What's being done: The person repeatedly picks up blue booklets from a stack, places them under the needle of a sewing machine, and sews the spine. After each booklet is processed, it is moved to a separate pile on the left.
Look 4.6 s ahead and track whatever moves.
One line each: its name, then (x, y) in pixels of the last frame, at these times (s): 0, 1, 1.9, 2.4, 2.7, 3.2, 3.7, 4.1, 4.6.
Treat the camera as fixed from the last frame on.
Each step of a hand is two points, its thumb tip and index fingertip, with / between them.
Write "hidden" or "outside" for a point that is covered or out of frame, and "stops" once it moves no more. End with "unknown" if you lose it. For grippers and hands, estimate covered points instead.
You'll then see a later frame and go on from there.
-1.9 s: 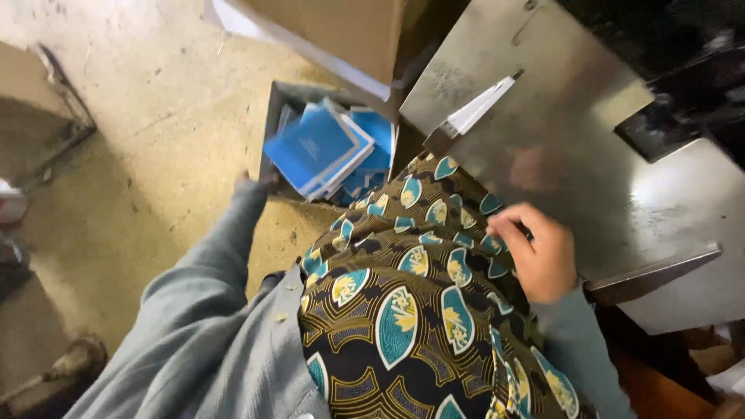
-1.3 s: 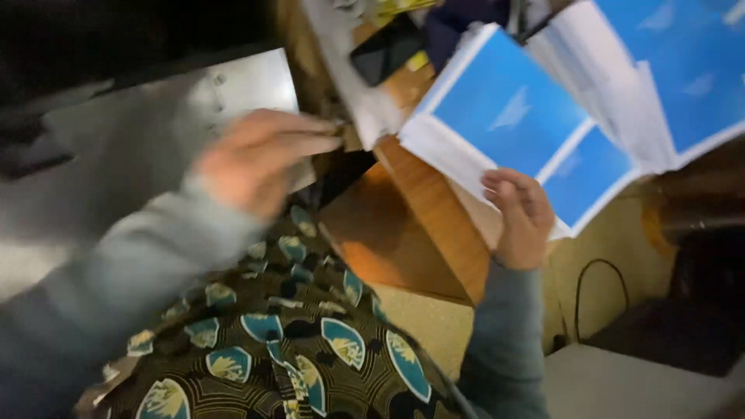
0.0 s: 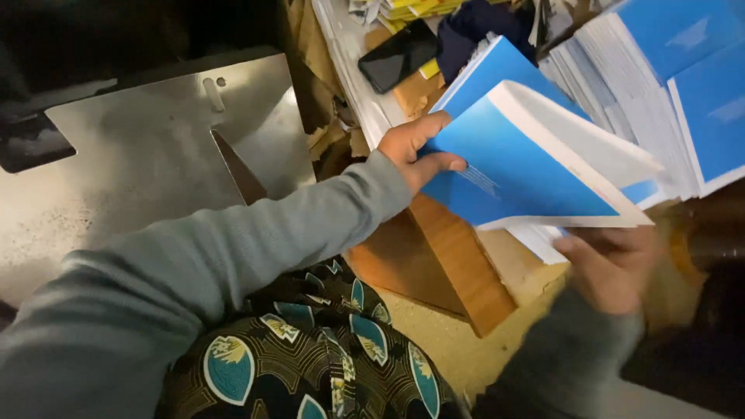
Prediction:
blue booklet: (526, 166) (438, 214) (250, 114) (25, 191) (25, 186) (107, 172) (28, 328) outside outside
left hand: (461, 162)/(461, 145) (359, 213)/(374, 200) (142, 130)/(141, 143) outside outside outside outside outside outside
right hand: (551, 239)/(573, 188) (462, 212)/(465, 236) (304, 99)/(335, 93) (19, 113)/(22, 108) (18, 98)/(31, 100) (18, 118)/(12, 114) outside outside (65, 339)/(89, 339)

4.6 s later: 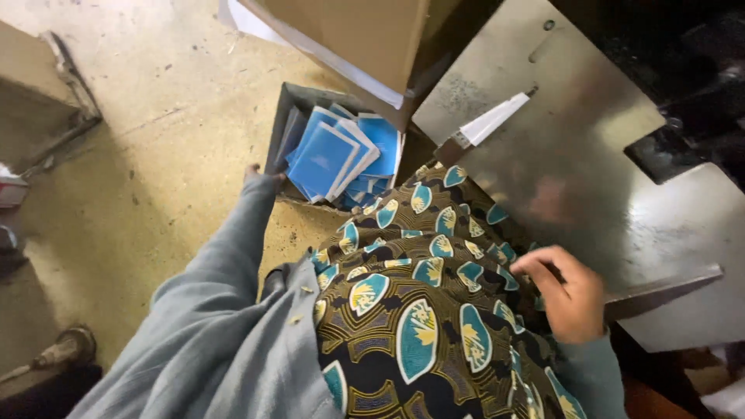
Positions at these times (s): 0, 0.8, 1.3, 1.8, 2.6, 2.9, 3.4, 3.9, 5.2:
blue booklet: hidden outside outside outside outside outside outside outside (605, 194)
left hand: (285, 176)/(255, 169) outside outside outside outside outside (703, 355)/(683, 333) outside/(728, 226) (625, 145)/(609, 126)
right hand: (521, 262)/(512, 270) outside outside outside outside outside outside outside (737, 174)/outside

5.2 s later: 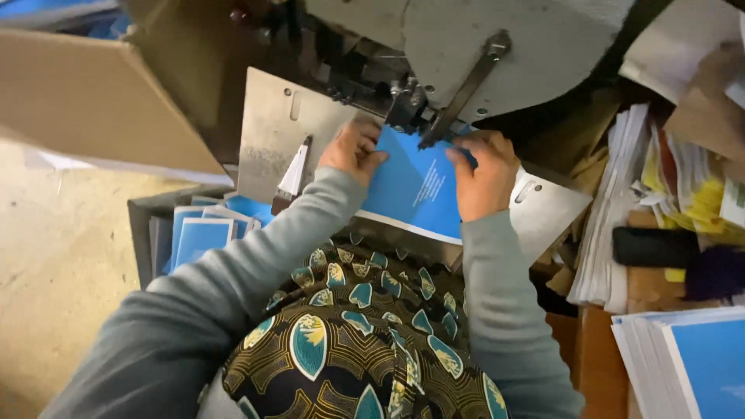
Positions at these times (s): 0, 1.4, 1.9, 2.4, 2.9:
blue booklet: (417, 186) (230, 240) hidden hidden hidden
blue booklet: (708, 370) (708, 370) (708, 370) (734, 381) outside
left hand: (385, 156)/(366, 148) (196, 276)/(173, 271) (593, 275)/(630, 284) (658, 350)/(684, 349) outside
right hand: (451, 148)/(456, 149) (398, 265)/(395, 272) outside outside outside

